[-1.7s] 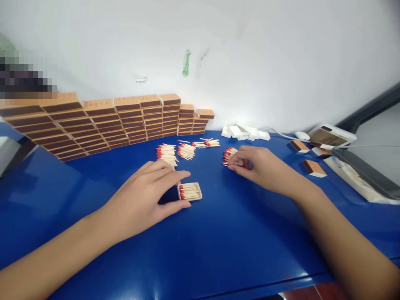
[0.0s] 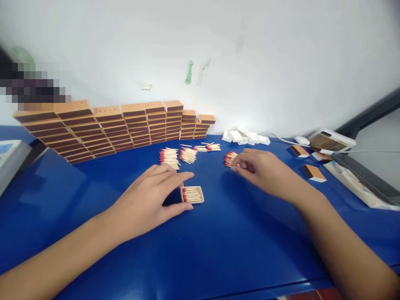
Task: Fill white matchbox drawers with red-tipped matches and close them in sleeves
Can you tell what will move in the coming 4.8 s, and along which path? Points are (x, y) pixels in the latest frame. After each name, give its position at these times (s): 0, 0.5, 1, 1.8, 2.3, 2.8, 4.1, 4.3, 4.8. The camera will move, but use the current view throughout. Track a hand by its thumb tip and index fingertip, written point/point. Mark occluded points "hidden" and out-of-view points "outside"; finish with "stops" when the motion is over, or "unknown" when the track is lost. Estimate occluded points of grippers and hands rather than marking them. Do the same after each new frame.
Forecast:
red-tipped match: hidden hidden (228, 169) (196, 195) (197, 194) (197, 195) hidden hidden hidden
left hand: (190, 203)/(194, 176) (188, 203)/(193, 175) (189, 204)/(194, 176) (193, 208)/(196, 179) (192, 207)/(196, 178) (193, 208)/(191, 190) (189, 205)/(184, 194) stops
right hand: (233, 166)/(238, 172) (234, 167)/(237, 171) (232, 169)/(237, 174) (204, 195)/(204, 199) (208, 193)/(206, 195) (203, 193)/(203, 198) (230, 170)/(233, 174) (228, 171)/(231, 175) (227, 170)/(229, 175)

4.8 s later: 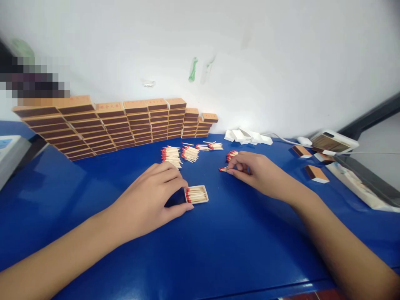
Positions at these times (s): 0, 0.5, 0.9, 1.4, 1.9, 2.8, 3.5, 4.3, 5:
red-tipped match: (226, 171) (213, 177) (198, 191) hidden hidden hidden hidden hidden hidden
red-tipped match: hidden hidden (229, 167) (229, 167) (229, 169) (198, 195) (198, 195) hidden hidden
right hand: (229, 170)/(232, 174) (219, 177)/(221, 182) (207, 188)/(206, 191) (226, 169)/(224, 171) (230, 168)/(234, 173) (202, 198)/(207, 204) (207, 194)/(208, 199) (235, 163)/(242, 167) (234, 165)/(238, 170)

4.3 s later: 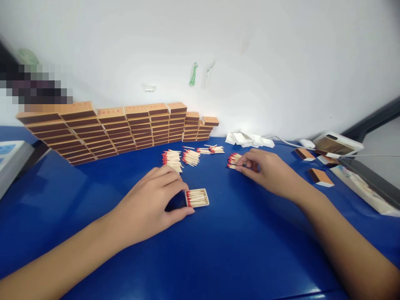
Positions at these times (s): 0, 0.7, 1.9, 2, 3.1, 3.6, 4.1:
red-tipped match: hidden hidden (228, 172) (228, 172) (197, 199) (198, 199) hidden
right hand: (237, 167)/(243, 171) (235, 169)/(240, 174) (235, 173)/(239, 178) (232, 173)/(239, 178) (207, 198)/(204, 201) (209, 200)/(208, 204) (235, 168)/(240, 172)

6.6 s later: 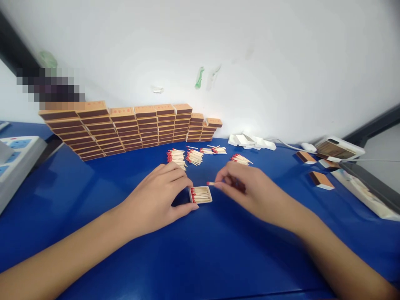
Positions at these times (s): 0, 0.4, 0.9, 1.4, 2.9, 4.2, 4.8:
white matchbox drawer with matches: (201, 195) (200, 194) (201, 195) (197, 191) (193, 178) (181, 155) (187, 162)
orange matchbox sleeve: hidden hidden hidden hidden hidden (221, 129) (210, 153)
white matchbox drawer: hidden hidden hidden hidden (240, 130) hidden (233, 136)
red-tipped match: (213, 183) (200, 197) hidden hidden hidden hidden hidden
left hand: (197, 204)/(192, 192) (196, 204)/(191, 191) (195, 205)/(191, 192) (192, 199)/(190, 189) (187, 185)/(187, 173) (179, 164)/(171, 159) (184, 171)/(179, 160)
right hand: (218, 183)/(221, 187) (208, 198)/(209, 202) (214, 182)/(213, 186) (241, 124)/(245, 133) (243, 137)/(245, 131) (210, 119)/(220, 126) (214, 153)/(217, 163)

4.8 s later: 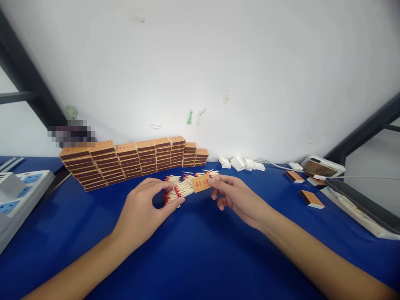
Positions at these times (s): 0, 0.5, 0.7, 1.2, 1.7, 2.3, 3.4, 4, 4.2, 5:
white matchbox drawer with matches: (183, 189) (186, 192) (188, 192) (190, 214) hidden hidden hidden hidden hidden hidden
orange matchbox sleeve: (201, 182) (200, 187) (202, 189) (191, 214) (188, 197) (132, 145) (125, 144) stops
white matchbox drawer: (224, 162) (224, 162) (224, 162) (224, 162) (224, 162) (224, 162) (224, 162) (222, 161) (220, 159) (192, 224)
left hand: (180, 198)/(175, 188) (182, 201)/(178, 190) (184, 203)/(179, 189) (196, 236)/(192, 193) (183, 205)/(181, 193) (176, 198)/(173, 197) (176, 196)/(175, 206) (153, 166)/(151, 165) (149, 146)/(142, 149) (193, 242)/(193, 213)
right hand: (205, 181)/(210, 189) (205, 184)/(209, 192) (207, 181)/(204, 180) (194, 206)/(178, 191) (193, 205)/(188, 186) (134, 151)/(138, 143) (235, 167)/(231, 168) (217, 160)/(222, 162) (219, 160)/(220, 162) (210, 222)/(203, 229)

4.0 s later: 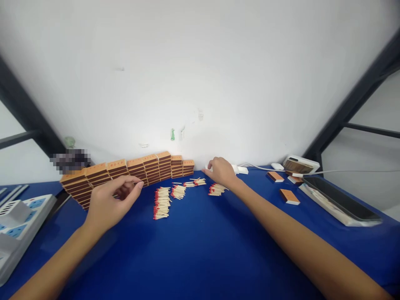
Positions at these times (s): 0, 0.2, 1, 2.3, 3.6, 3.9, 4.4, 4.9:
white matchbox drawer: (209, 169) (207, 167) (179, 231) (180, 225) (182, 224) stops
red-tipped match: hidden hidden hidden (203, 187) (190, 213) (183, 226) (184, 231) (184, 231)
left hand: (140, 183)/(138, 182) (134, 168)/(129, 170) (178, 248)/(179, 221) (175, 233)/(174, 223) (178, 231)/(174, 221) (179, 231)/(175, 220) (178, 232)/(175, 223) (178, 234)/(174, 224)
right hand: (204, 169)/(209, 170) (205, 169)/(207, 171) (194, 228)/(187, 234) (205, 184)/(206, 187) (194, 211)/(196, 214) (187, 219)/(189, 224) (196, 198)/(196, 200) (204, 188)/(205, 192)

